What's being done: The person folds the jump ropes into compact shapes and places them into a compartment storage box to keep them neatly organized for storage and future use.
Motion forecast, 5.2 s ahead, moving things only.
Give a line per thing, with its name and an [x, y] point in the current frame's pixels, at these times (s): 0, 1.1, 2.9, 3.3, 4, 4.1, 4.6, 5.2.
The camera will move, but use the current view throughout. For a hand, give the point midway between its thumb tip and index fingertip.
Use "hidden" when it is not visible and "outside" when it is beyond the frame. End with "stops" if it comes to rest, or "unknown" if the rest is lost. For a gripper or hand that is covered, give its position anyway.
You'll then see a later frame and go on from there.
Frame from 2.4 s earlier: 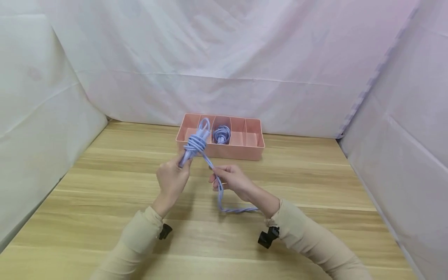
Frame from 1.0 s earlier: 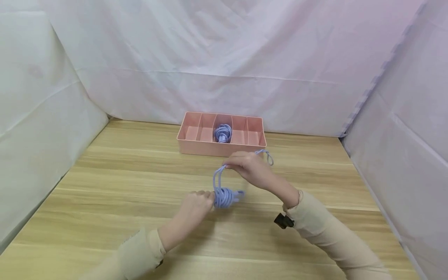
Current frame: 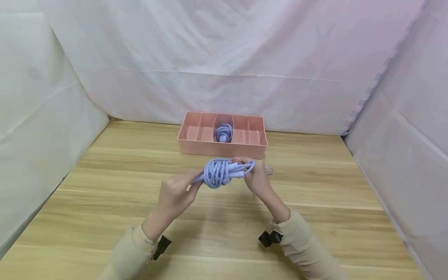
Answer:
light blue jump rope: [217, 173] [197, 157] [230, 182] [225, 177] [210, 164] [212, 167] [215, 188] [215, 196]
left hand: [203, 175] [187, 162] [220, 189] [212, 182] [200, 176] [202, 178] [205, 196] [203, 204]
right hand: [235, 163] [228, 184] [234, 179] [232, 181] [228, 187] [230, 186] [228, 192] [228, 189]

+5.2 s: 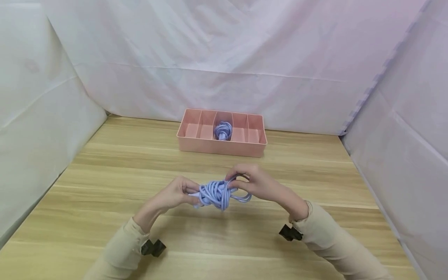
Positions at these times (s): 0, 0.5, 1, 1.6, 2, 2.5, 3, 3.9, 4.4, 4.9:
light blue jump rope: [216, 194] [217, 197] [220, 187] [217, 186] [217, 187] [217, 188] [218, 184] [218, 175] [219, 173] [220, 164]
left hand: [203, 201] [205, 206] [209, 199] [208, 198] [208, 200] [207, 201] [209, 199] [210, 189] [209, 188] [212, 178]
right hand: [228, 187] [230, 178] [238, 166] [238, 176] [239, 176] [231, 176] [235, 175] [231, 178] [231, 177] [232, 164]

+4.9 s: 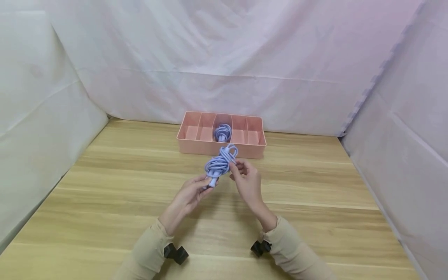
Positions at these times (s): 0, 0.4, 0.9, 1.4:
light blue jump rope: [219, 165] [228, 161] [237, 155] [242, 144]
left hand: [212, 179] [217, 175] [226, 170] [234, 160]
right hand: [231, 165] [226, 167] [236, 159] [242, 148]

